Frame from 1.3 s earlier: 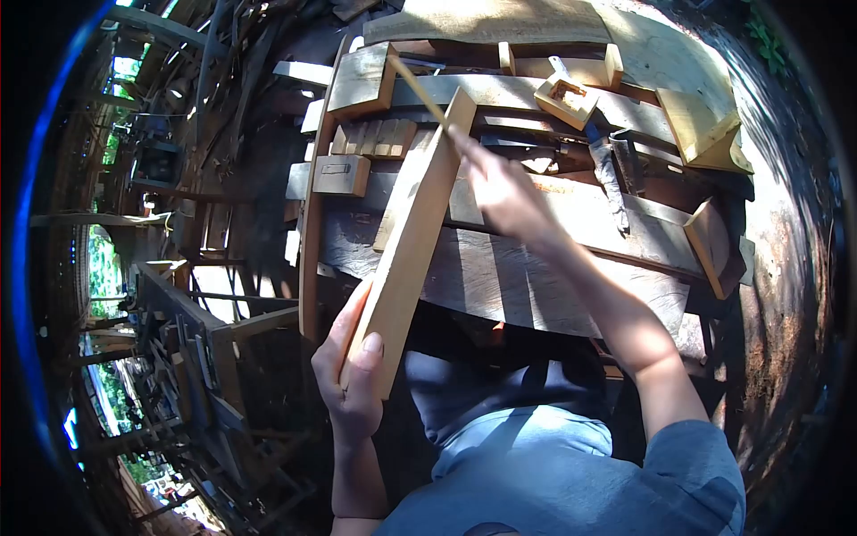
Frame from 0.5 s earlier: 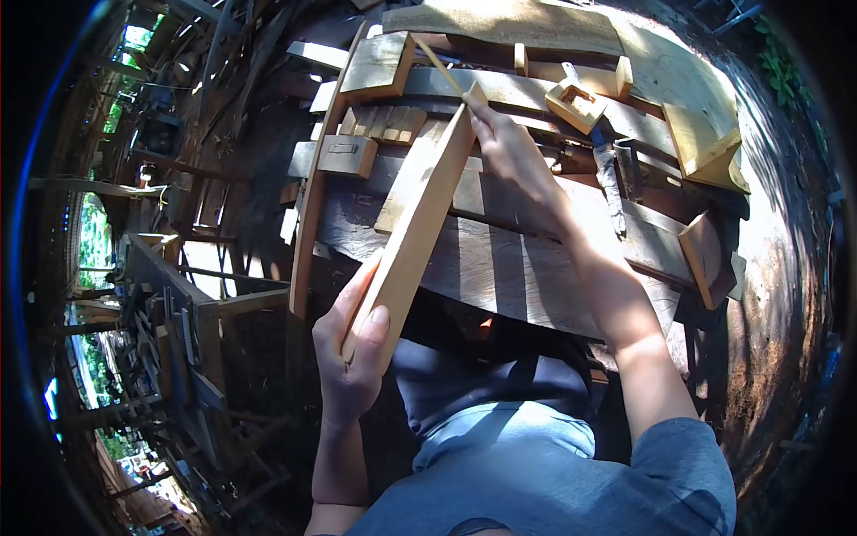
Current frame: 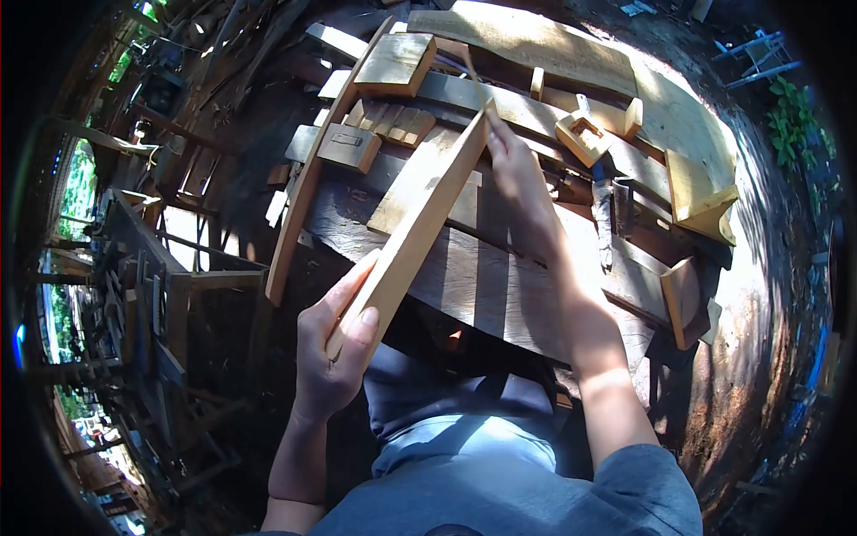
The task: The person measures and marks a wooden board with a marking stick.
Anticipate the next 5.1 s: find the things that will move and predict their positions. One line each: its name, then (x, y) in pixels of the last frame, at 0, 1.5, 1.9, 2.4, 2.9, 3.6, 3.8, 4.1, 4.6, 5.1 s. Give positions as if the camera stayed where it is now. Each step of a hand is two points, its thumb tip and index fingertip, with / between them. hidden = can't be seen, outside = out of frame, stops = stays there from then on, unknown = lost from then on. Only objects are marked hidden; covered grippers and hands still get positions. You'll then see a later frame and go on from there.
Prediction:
long light wooden board: (419, 225) (407, 238) (414, 241) (425, 235) (410, 231) (400, 232) (403, 234) (407, 239) (415, 234) (431, 221)
thin flat yellow blade-like marking stick: (477, 83) (477, 92) (461, 106) (462, 97) (478, 94) (437, 125) (472, 95) (447, 116) (465, 107) (495, 84)
left hand: (368, 314)/(372, 258) (393, 328)/(388, 265) (374, 348)/(398, 279) (388, 345)/(402, 277) (369, 331)/(384, 266) (368, 329)/(378, 266) (372, 326)/(381, 263) (382, 336)/(387, 272) stops
right hand: (493, 135)/(491, 109) (506, 144)/(499, 114) (503, 176)/(495, 137) (499, 162)/(493, 134) (503, 147)/(498, 115) (484, 219)/(477, 178) (499, 148)/(494, 118) (491, 194)/(482, 155) (501, 174)/(494, 140) (502, 129)/(500, 112)

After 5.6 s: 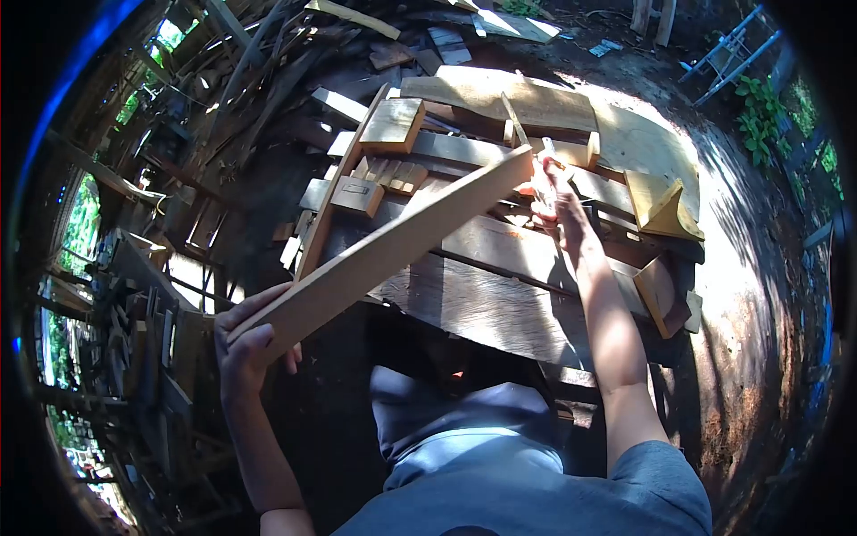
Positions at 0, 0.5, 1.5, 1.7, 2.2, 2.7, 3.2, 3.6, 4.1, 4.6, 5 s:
long light wooden board: (391, 245) (475, 216) (445, 261) (444, 267) (435, 270) (448, 271) (446, 268) (444, 268) stops
thin flat yellow blade-like marking stick: (517, 125) (508, 137) (489, 164) (468, 162) (432, 206) (430, 249) (422, 271) (434, 224) (443, 214) (451, 194) (459, 170)
left hand: (262, 324)/(282, 281) (445, 150)/(461, 149) (402, 304)/(441, 312) (407, 298)/(438, 302) (410, 316)/(426, 298) (422, 320)/(424, 294) (417, 321)/(422, 295) (418, 320)/(424, 291) (413, 315)/(422, 290) (413, 314)/(422, 290) (399, 310)/(423, 298)
right hand: (548, 158)/(535, 181) (531, 328)/(572, 275) (443, 236)/(488, 199) (456, 233)/(486, 196) (474, 278)/(466, 244) (477, 328)/(464, 289) (480, 353)/(458, 313) (478, 302)/(468, 261) (479, 290)/(472, 254) (481, 269)/(476, 238) (482, 217)/(479, 191)

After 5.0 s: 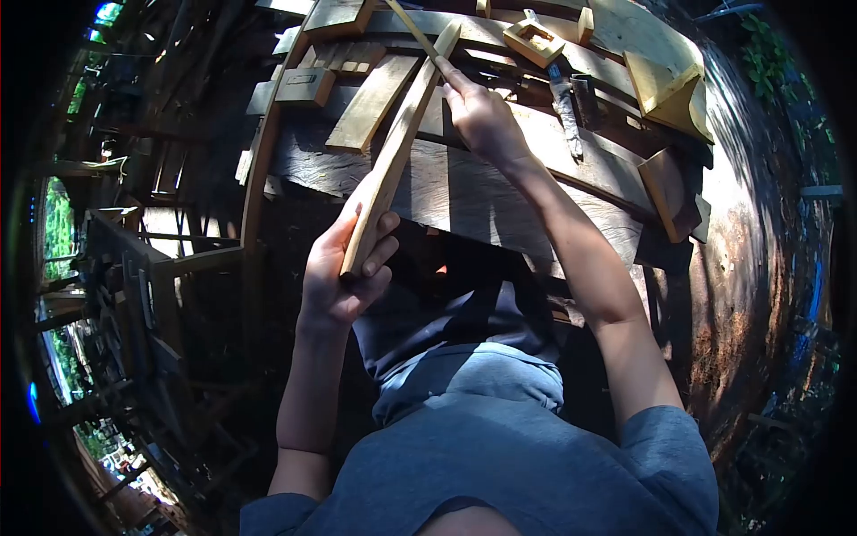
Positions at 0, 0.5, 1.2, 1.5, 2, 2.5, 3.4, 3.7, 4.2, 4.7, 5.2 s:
long light wooden board: (398, 143) (397, 149) (395, 153) (390, 146) (396, 140) (365, 134) (351, 136) (352, 136) (354, 132) (355, 129) (355, 124)
thin flat yellow blade-like marking stick: (418, 33) (389, 73) (351, 151) (386, 69) (416, 27) (333, 85) (353, 37) (289, 137) (293, 131) (298, 135) (306, 129)
left hand: (352, 205)/(382, 186) (357, 207)/(386, 195) (353, 210)/(382, 193) (344, 208)/(379, 192) (349, 211)/(377, 193) (333, 203)/(358, 201) (322, 201)/(349, 184) (315, 199)/(338, 176) (314, 197)/(342, 184) stops
right hand: (452, 85)/(446, 57) (437, 159)/(426, 127) (431, 251)/(403, 191) (438, 155)/(427, 113) (444, 81)/(439, 51) (401, 149)/(388, 123) (387, 80)/(385, 70) (389, 209)/(359, 174) (394, 210)/(354, 168) (401, 219)/(369, 183) (391, 205)/(358, 157)

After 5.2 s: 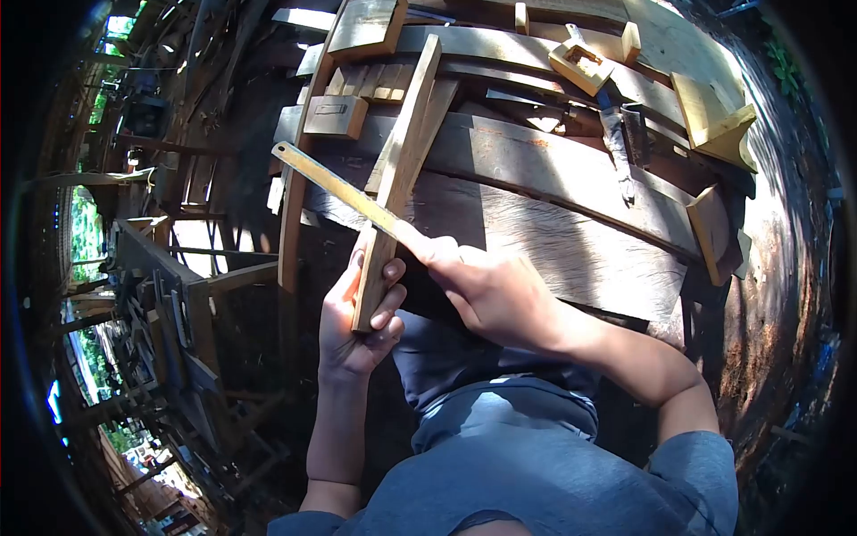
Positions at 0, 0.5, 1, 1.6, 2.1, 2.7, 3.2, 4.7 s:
long light wooden board: (398, 177) (397, 176) (391, 182) (399, 194) (398, 189) (399, 179) (398, 175) (426, 181)
thin flat yellow blade-like marking stick: (344, 192) (368, 121) (350, 137) (327, 257) (331, 208) (395, 63) (396, 50) (466, 58)
left hand: (360, 260)/(390, 248) (362, 261)/(390, 250) (359, 262)/(385, 252) (365, 259)/(392, 244) (371, 265)/(398, 261) (365, 260)/(394, 253) (360, 256)/(377, 225) (403, 292)/(388, 237)
right hand: (442, 273)/(406, 226) (446, 206)/(420, 160) (435, 228)/(413, 187) (451, 325)/(407, 279) (440, 293)/(407, 245) (444, 129)/(434, 95) (435, 97)/(428, 73) (505, 104)/(496, 79)

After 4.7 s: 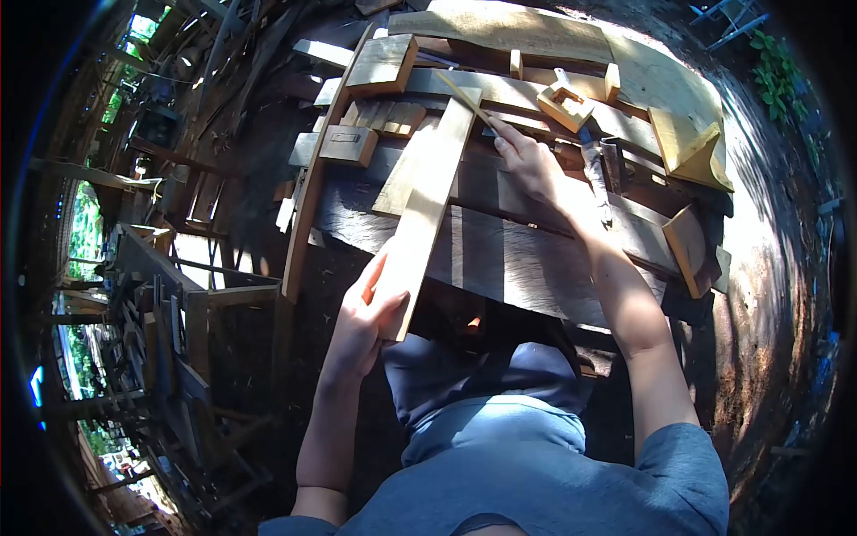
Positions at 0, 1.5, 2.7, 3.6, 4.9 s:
thin flat yellow blade-like marking stick: (466, 99) (458, 106) (461, 100) (424, 129) (440, 154)
left hand: (403, 295)/(391, 250) (363, 274)/(377, 246) (364, 275)/(378, 247) (360, 279)/(372, 250) (378, 266)/(392, 260)
right hand: (497, 140)/(490, 118) (489, 160)/(483, 140) (490, 151)/(486, 131) (468, 207)/(462, 178) (473, 251)/(464, 222)

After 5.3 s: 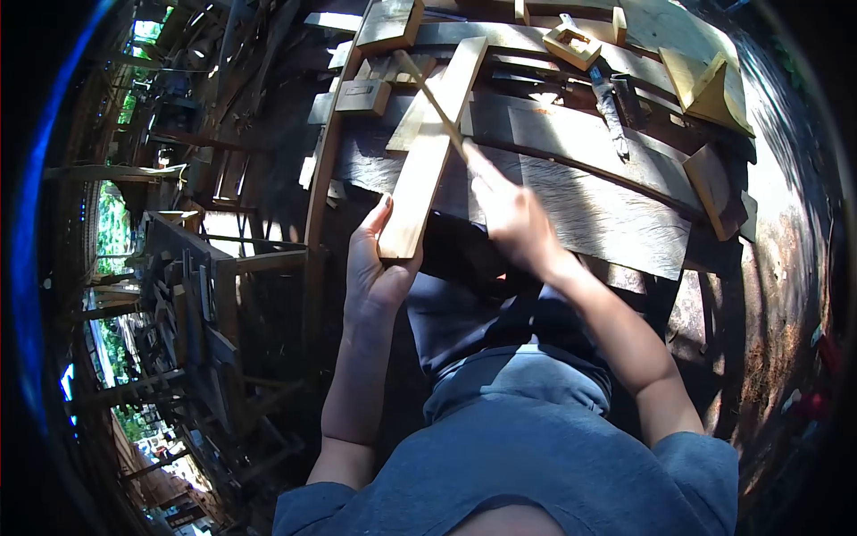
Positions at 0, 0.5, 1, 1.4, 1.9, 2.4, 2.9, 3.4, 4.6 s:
long light wooden board: (430, 145) (438, 143) (436, 132) (429, 122) (417, 120) (415, 120) (411, 121) (408, 125) (427, 131)
thin flat yellow blade-like marking stick: (435, 105) (454, 62) (465, 45) (460, 44) (446, 29) (449, 28) (442, 27) (424, 42) (452, 43)
left hand: (375, 200)/(403, 189) (380, 202)/(405, 192) (383, 195)/(399, 188) (377, 187)/(406, 170) (366, 187)/(401, 171) (361, 189)/(397, 173) (358, 189)/(397, 172) (356, 189)/(395, 178) (379, 196)/(390, 173)
right hand: (478, 195)/(464, 160) (488, 131)/(479, 107) (480, 102)/(478, 81) (476, 109)/(477, 90) (471, 86)/(469, 61) (474, 80)/(469, 55) (467, 67)/(466, 56) (465, 100)/(460, 78) (486, 90)/(481, 80)

